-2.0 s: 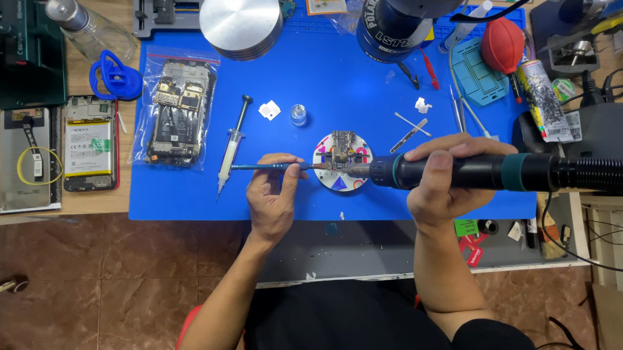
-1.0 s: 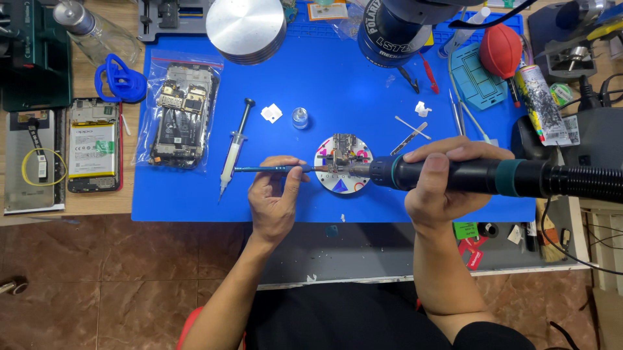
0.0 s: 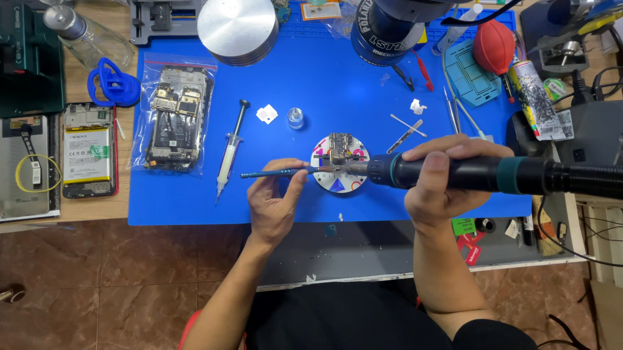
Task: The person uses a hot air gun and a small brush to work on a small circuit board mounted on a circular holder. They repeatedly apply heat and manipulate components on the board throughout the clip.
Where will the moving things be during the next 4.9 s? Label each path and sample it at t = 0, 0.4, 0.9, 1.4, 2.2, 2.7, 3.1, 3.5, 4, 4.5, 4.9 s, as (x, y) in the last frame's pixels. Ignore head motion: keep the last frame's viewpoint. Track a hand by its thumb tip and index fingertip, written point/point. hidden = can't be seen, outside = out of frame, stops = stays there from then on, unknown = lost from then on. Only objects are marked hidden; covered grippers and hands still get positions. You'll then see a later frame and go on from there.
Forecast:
black and teal hot air gun: (463, 174) (485, 180) (485, 183) (474, 184) (470, 182) (460, 179) (468, 182) (465, 182) (465, 181) (466, 182) (470, 176)
left hand: (303, 173)/(301, 165) (308, 173)/(308, 165) (313, 174)/(314, 166) (311, 172)/(314, 165) (308, 172)/(310, 164) (300, 172)/(300, 164) (304, 173)/(304, 165) (305, 173)/(305, 165) (306, 173)/(307, 166) (308, 176)/(308, 167) (299, 173)/(299, 165)
right hand: (437, 149)/(458, 150) (462, 153)/(483, 157) (460, 156)/(485, 159) (447, 159)/(470, 161) (445, 156)/(466, 159) (435, 155)/(457, 156) (442, 157)/(463, 159) (438, 159)/(462, 158) (438, 156)/(460, 156) (439, 157)/(461, 159) (445, 150)/(464, 151)

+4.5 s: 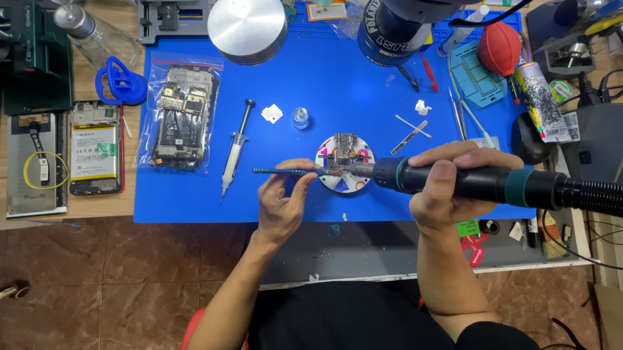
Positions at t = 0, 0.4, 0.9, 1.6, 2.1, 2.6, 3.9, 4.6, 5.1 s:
black and teal hot air gun: (472, 183) (476, 177) (458, 176) (495, 177) (480, 179) (476, 178) (476, 178) (479, 180) (481, 181)
small blue-handled brush: (295, 171) (288, 171) (282, 170) (294, 172) stops
left hand: (313, 176)/(312, 166) (304, 172)/(304, 164) (299, 170)/(298, 162) (313, 175)/(312, 164) (314, 174)/(315, 166) (314, 174)/(317, 168) (313, 171)/(314, 163) (317, 172)/(320, 163) (316, 174)/(316, 166)
right hand: (445, 158)/(467, 160) (451, 151)/(470, 151) (431, 153)/(452, 152) (469, 152)/(487, 152) (456, 154)/(476, 154) (449, 153)/(470, 153) (451, 153)/(472, 154) (453, 155)/(474, 155) (456, 154)/(482, 158)

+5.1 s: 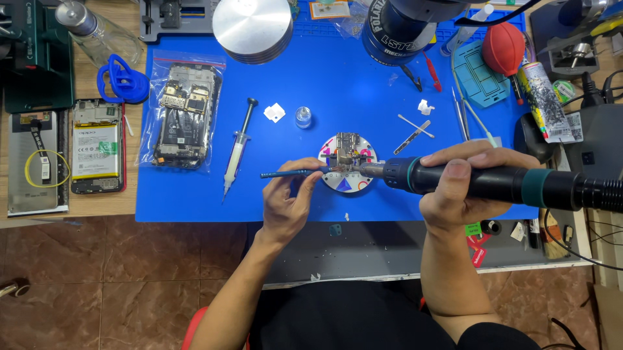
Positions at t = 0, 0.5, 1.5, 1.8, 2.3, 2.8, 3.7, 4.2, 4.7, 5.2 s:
black and teal hot air gun: (486, 183) (488, 185) (482, 185) (475, 182) (456, 176) (469, 175) (475, 188) (477, 190) (477, 188) (457, 179)
small blue-handled brush: (300, 172) (303, 178) (305, 178) (295, 177) (282, 173) (289, 172) (304, 176) (294, 175) (298, 176) (280, 172)
left hand: (318, 175)/(318, 167) (324, 179)/(319, 168) (325, 178)/(320, 171) (314, 179)/(310, 169) (299, 172)/(297, 165) (308, 173)/(305, 163) (322, 174)/(322, 171) (312, 173)/(311, 169) (316, 178)/(313, 171) (293, 169)/(293, 167)
right hand: (460, 155)/(486, 159) (462, 157)/(491, 159) (456, 156)/(483, 160) (449, 156)/(472, 158) (425, 153)/(451, 152) (443, 149)/(466, 151) (448, 163)/(472, 168) (455, 167)/(473, 172) (453, 162)/(475, 164) (428, 157)/(449, 164)

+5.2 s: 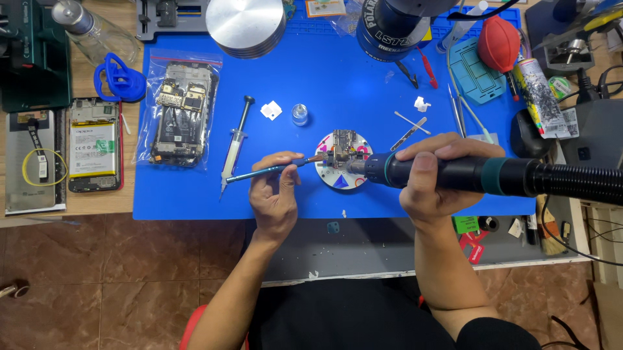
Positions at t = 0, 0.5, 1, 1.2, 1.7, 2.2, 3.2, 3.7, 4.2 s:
black and teal hot air gun: (452, 173) (457, 172) (460, 169) (465, 168) (470, 167) (454, 166) (472, 167) (481, 169) (474, 172)
small blue-handled brush: (277, 168) (291, 197) (313, 216) (315, 217) (331, 217) (313, 211) (308, 187) stops
left hand: (290, 165)/(290, 163) (305, 189)/(302, 180) (325, 208)/(322, 200) (329, 208)/(323, 200) (344, 207)/(336, 197) (330, 201)/(322, 195) (328, 183)/(325, 172) (329, 182)/(329, 171) (323, 182)/(324, 176)
right hand: (423, 152)/(444, 158) (431, 150)/(453, 154) (431, 148)/(455, 147) (441, 142)/(463, 145) (443, 143)/(467, 144) (424, 143)/(451, 141) (444, 142)/(468, 144) (455, 142)/(478, 145) (446, 146)/(470, 147)

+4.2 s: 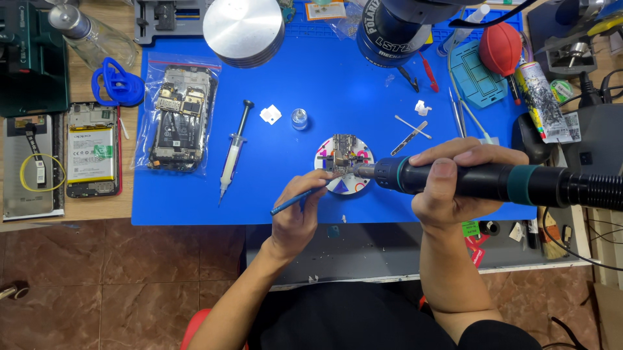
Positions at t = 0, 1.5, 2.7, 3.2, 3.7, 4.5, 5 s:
black and teal hot air gun: (473, 181) (462, 178) (466, 182) (473, 181) (469, 183) (465, 181) (459, 179)
small blue-handled brush: (306, 193) (304, 187) (303, 182) (302, 183) (305, 184) (298, 187) (286, 192)
left hand: (321, 188)/(322, 182) (318, 185)/(321, 177) (318, 183)/(320, 175) (319, 185)/(321, 177) (320, 183)/(322, 175) (314, 184)/(316, 178) (303, 188)/(298, 181)
right hand: (444, 155)/(469, 156) (436, 154)/(460, 154) (439, 155)/(462, 155) (446, 154)/(470, 155) (441, 156)/(466, 156) (438, 155)/(462, 156) (430, 154)/(454, 154)

